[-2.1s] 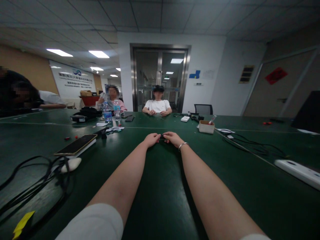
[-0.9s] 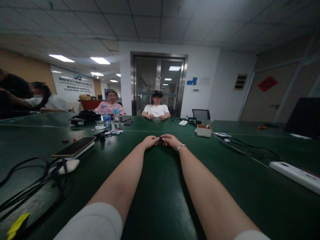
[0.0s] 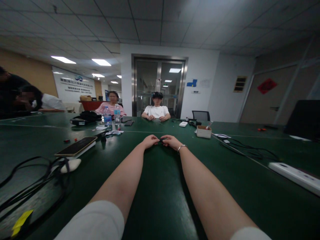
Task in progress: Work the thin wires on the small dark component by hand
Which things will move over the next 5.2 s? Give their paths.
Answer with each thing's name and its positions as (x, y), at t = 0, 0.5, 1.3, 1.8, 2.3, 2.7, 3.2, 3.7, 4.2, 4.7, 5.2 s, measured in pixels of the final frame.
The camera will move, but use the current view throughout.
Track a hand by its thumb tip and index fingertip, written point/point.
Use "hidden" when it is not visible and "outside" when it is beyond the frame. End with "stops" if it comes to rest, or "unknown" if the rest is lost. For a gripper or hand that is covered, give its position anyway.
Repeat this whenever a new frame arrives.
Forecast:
small dark component: (161, 140) (161, 140) (158, 140) (160, 142) (158, 142) (161, 152) stops
left hand: (160, 140)/(158, 140) (160, 141)/(158, 141) (159, 139)/(157, 141) (159, 144)/(157, 141) (157, 146)/(155, 143) (158, 156)/(157, 154) stops
right hand: (162, 141)/(161, 138) (163, 141)/(161, 138) (160, 141)/(160, 139) (161, 144)/(160, 141) (160, 145)/(159, 142) (163, 155)/(160, 153) (161, 157)/(158, 153) (161, 156)/(158, 152) (161, 155)/(158, 152) (160, 154)/(158, 151) (161, 157)/(158, 153)

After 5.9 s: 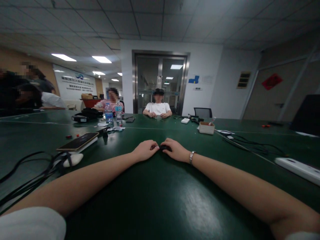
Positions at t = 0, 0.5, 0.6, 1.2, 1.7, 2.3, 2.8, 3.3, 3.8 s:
left hand: (159, 147)/(158, 148) (159, 147)/(159, 149) (159, 146)/(159, 149) (163, 145)/(162, 147) (163, 144)/(163, 147) (162, 145)/(162, 146) (162, 145)/(162, 143) (163, 143)/(162, 145) (163, 142)/(160, 147)
right hand: (164, 151)/(160, 147) (164, 150)/(160, 147) (164, 150)/(160, 147) (167, 149)/(164, 145) (167, 148)/(165, 145) (165, 147)/(164, 145) (166, 144)/(167, 141) (166, 145)/(167, 142) (166, 147)/(167, 142)

